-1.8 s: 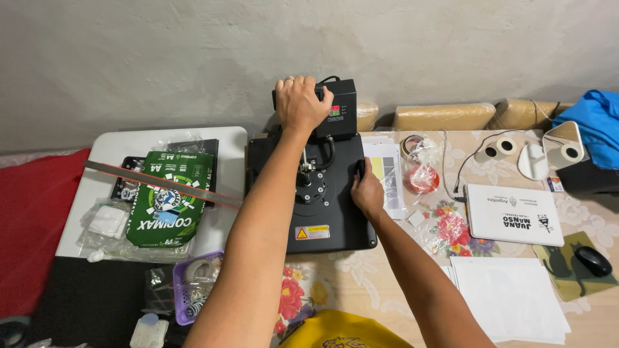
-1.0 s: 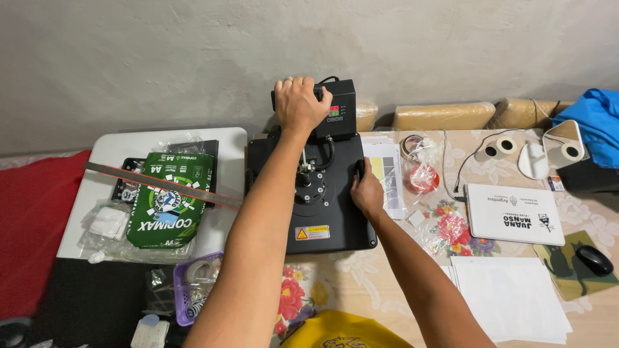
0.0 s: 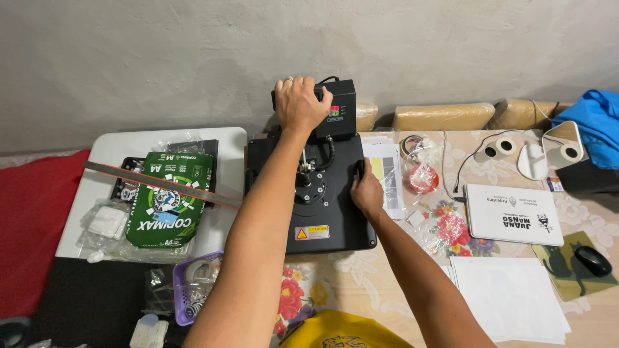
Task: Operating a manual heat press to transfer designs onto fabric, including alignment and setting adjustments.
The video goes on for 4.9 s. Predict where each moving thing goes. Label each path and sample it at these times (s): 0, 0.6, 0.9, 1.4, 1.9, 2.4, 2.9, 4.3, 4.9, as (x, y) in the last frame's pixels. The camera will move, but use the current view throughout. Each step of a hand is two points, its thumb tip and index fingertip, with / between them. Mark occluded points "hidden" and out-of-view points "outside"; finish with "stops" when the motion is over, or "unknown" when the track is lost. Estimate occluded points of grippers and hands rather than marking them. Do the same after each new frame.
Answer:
black heat press lever handle: (299, 98) (299, 97) (299, 97) (298, 98) (298, 98) (298, 98) (299, 97) (306, 216) (313, 222)
left hand: (323, 90)/(312, 95) (323, 90)/(312, 95) (323, 90)/(312, 95) (323, 90)/(311, 95) (323, 89)/(311, 94) (323, 90)/(312, 94) (329, 98)/(312, 93) (339, 211)/(308, 194) (337, 214)/(305, 191)

